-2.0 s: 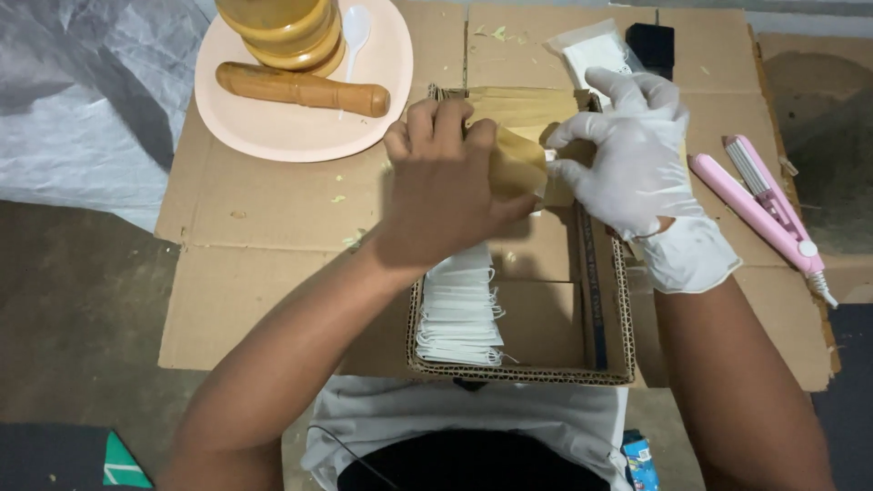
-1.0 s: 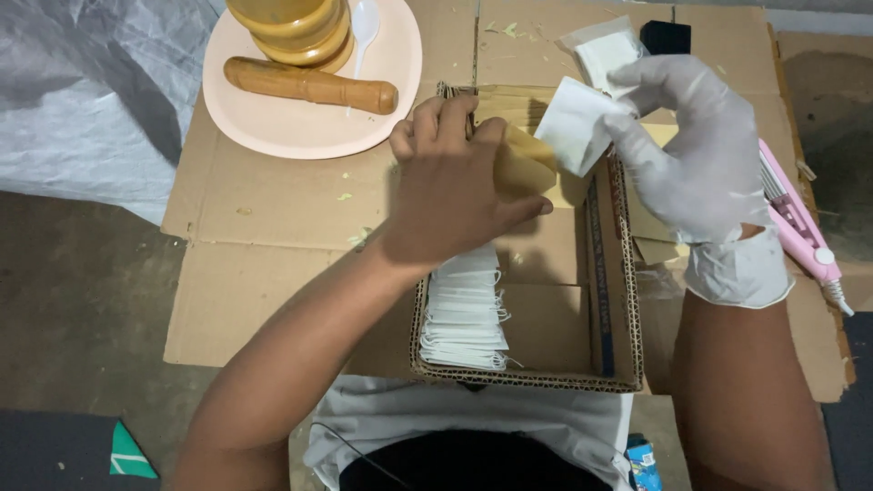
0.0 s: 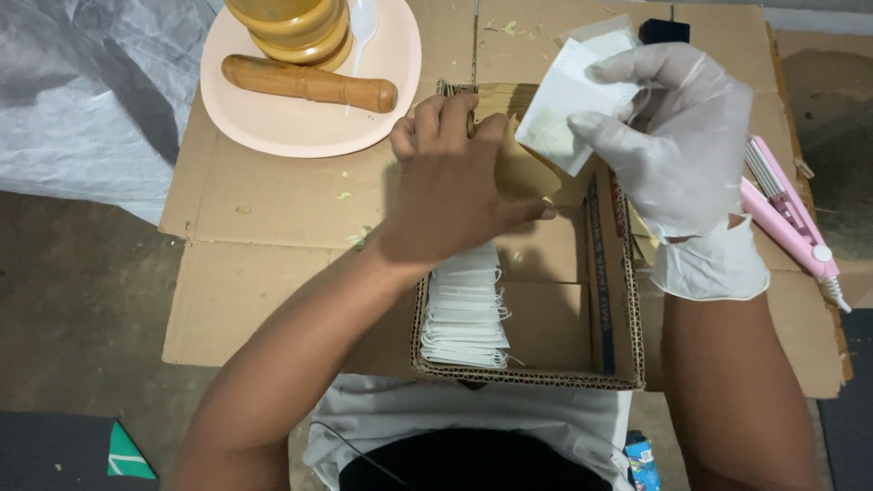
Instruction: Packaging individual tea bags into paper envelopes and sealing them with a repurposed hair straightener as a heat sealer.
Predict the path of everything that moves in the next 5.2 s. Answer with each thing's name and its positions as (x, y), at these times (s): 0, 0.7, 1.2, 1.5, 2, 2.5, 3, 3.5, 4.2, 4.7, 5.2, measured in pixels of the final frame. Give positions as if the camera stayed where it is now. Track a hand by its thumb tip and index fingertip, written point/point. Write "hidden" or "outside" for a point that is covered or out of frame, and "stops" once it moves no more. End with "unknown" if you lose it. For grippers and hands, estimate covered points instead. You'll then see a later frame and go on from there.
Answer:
left hand: (554, 218)/(501, 141) (554, 215)/(499, 140) (554, 213)/(494, 136) (552, 212)/(494, 135) (553, 213)/(494, 131) (553, 216)/(492, 137) (548, 218)/(496, 134) (553, 211)/(495, 128) (551, 210)/(496, 131) (546, 207)/(495, 129) (539, 203)/(494, 126)
right hand: (574, 115)/(605, 73) (560, 125)/(587, 90) (568, 134)/(575, 117) (590, 139)/(591, 100) (581, 185)/(576, 139) (562, 144)/(555, 90) (582, 184)/(563, 120) (554, 195)/(541, 108) (552, 189)/(568, 84) (546, 184)/(560, 86) (548, 178)/(563, 84)

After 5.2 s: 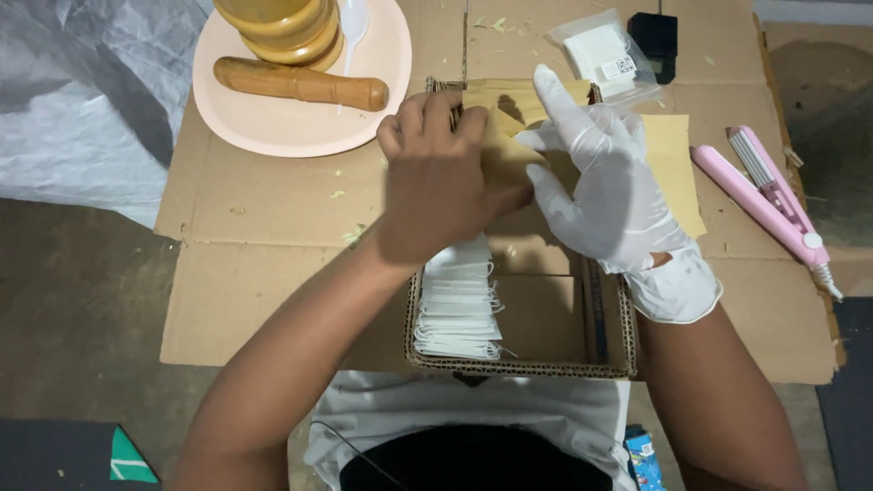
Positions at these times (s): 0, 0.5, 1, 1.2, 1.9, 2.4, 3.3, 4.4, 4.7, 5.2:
brown paper envelope: (507, 154) (504, 157) (501, 155) (500, 155) (507, 144) (514, 132) (524, 164) (514, 166) (519, 164) (531, 144)
left hand: (530, 195)/(483, 120) (534, 198)/(477, 126) (522, 183)/(482, 105) (527, 186)/(483, 111) (540, 199)/(480, 110) (508, 195)/(483, 90) (494, 187)/(488, 121) (503, 157)/(516, 134) (495, 151)/(515, 123) (502, 149)/(495, 93)
right hand: (538, 170)/(548, 76) (528, 169)/(538, 86) (533, 150)/(524, 89) (526, 149)/(523, 88) (534, 139)/(540, 64) (551, 114)/(570, 45) (556, 160)/(537, 93) (523, 171)/(523, 103) (536, 151)/(553, 75) (550, 151)/(565, 81)

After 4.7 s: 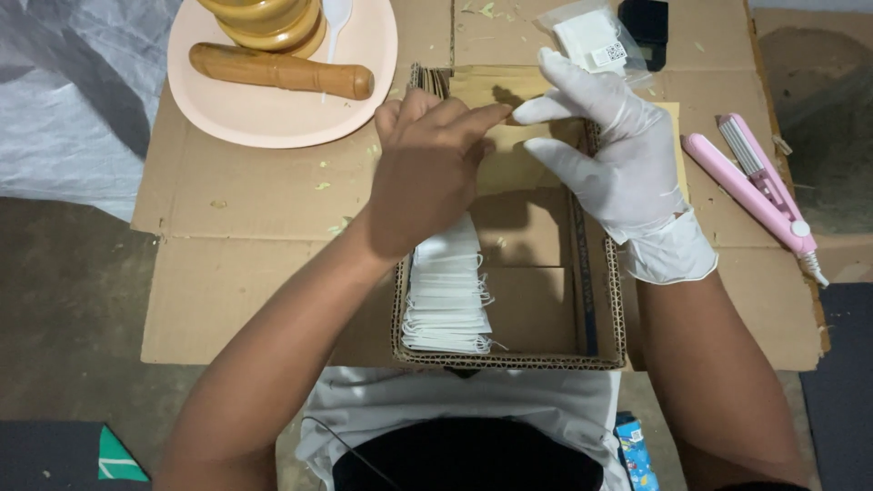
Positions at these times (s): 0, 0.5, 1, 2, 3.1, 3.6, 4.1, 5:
brown paper envelope: (510, 153) (523, 132) (523, 132) (523, 132) (523, 132) (523, 132) (511, 148) (518, 145)
pink hair straightener: (753, 183) (753, 183) (753, 183) (737, 196) (729, 137) (612, 73) (569, 101) (573, 112)
left hand: (485, 139)/(506, 110) (493, 137)/(486, 79) (552, 173)/(561, 61) (749, 239)/(779, 139) (589, 169)/outside (497, 140)/(474, 83) (492, 134)/(483, 119) (503, 140)/(493, 122)
right hand: (528, 139)/(545, 58) (542, 138)/(558, 65) (564, 134)/(578, 91) (716, 202)/(758, 148) (713, 170)/(745, 80) (595, 111)/(606, 36) (561, 131)/(568, 64) (560, 120)/(562, 87)

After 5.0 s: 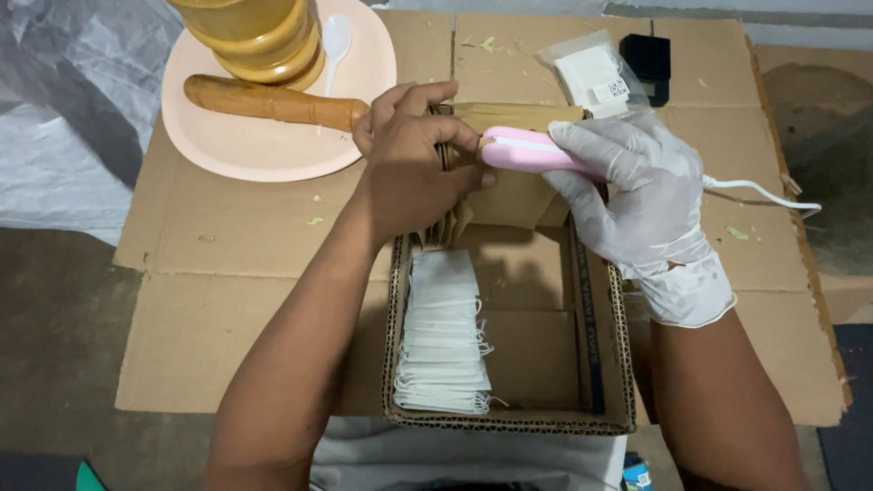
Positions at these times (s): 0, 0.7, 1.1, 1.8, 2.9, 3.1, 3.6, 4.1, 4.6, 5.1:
brown paper envelope: (510, 185) (506, 189) (506, 188) (512, 190) (521, 198) (521, 196) (524, 203) (522, 200) (518, 203) (527, 194)
pink hair straightener: (566, 154) (561, 159) (561, 158) (564, 165) (560, 174) (558, 174) (579, 165) (565, 172) (563, 174) (570, 168)
left hand: (495, 180)/(485, 161) (499, 179)/(485, 181) (496, 178)/(488, 173) (499, 183)/(485, 181) (513, 190)/(508, 161) (513, 192)/(509, 162) (527, 215)/(515, 138) (534, 197)/(513, 168) (526, 209)/(504, 160) (522, 197)/(479, 186)
right hand: (553, 163)/(555, 130) (550, 171)/(550, 134) (551, 170)/(553, 131) (557, 168)/(559, 140) (556, 173)/(551, 154) (555, 172)/(549, 155) (569, 161)/(563, 144) (558, 174)/(554, 150) stops

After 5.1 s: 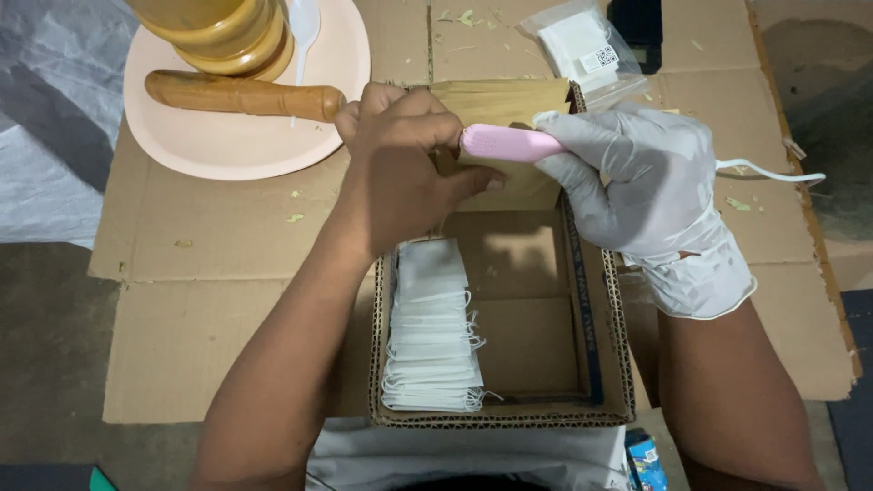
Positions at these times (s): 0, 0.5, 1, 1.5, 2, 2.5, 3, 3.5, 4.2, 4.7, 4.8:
left hand: (506, 181)/(459, 172) (498, 175)/(477, 161) (504, 183)/(467, 171) (499, 178)/(469, 163) (495, 179)/(465, 165) (497, 183)/(461, 169) (498, 185)/(464, 176) (502, 186)/(456, 181) (502, 187)/(458, 179) (497, 186)/(453, 182) (497, 185)/(456, 186)
right hand: (542, 146)/(537, 124) (539, 163)/(541, 125) (533, 172)/(541, 134) (536, 161)/(533, 152) (536, 162)/(530, 140) stops

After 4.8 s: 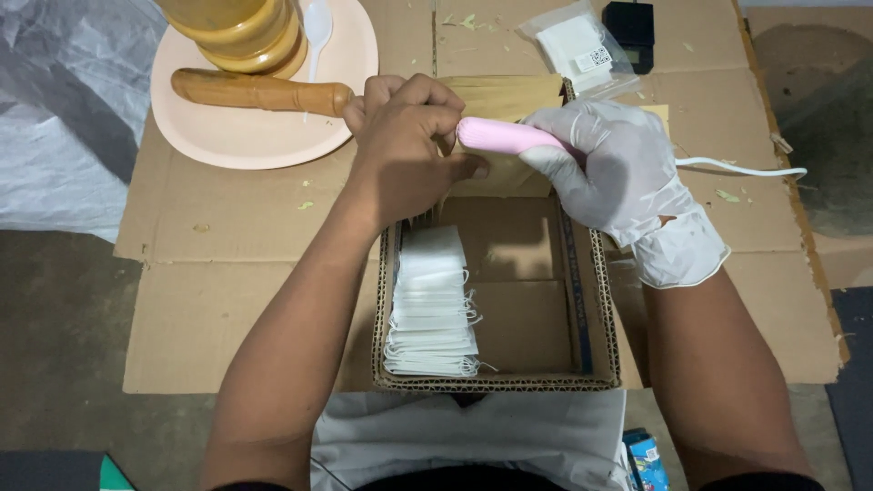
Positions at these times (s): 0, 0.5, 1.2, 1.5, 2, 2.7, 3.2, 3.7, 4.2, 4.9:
pink hair straightener: (539, 140) (538, 141) (537, 141) (538, 142) (536, 141) (533, 139) (533, 141) (558, 123) (542, 129) (591, 105)
left hand: (493, 170)/(455, 170) (495, 169)/(461, 165) (497, 171)/(454, 169) (494, 172)/(456, 167) (498, 173)/(451, 170) (493, 173)/(449, 167) (491, 176)/(448, 167) (501, 168)/(462, 157) (491, 161)/(460, 153) (448, 109)/(435, 49)
right hand: (531, 146)/(522, 128) (529, 148)/(522, 129) (529, 149)/(522, 129) (529, 148)/(521, 132) (527, 146)/(523, 135) (529, 143)/(527, 136) (527, 143)/(523, 138) (553, 135)/(545, 107) (526, 132)/(539, 103) (568, 138)/(582, 60)

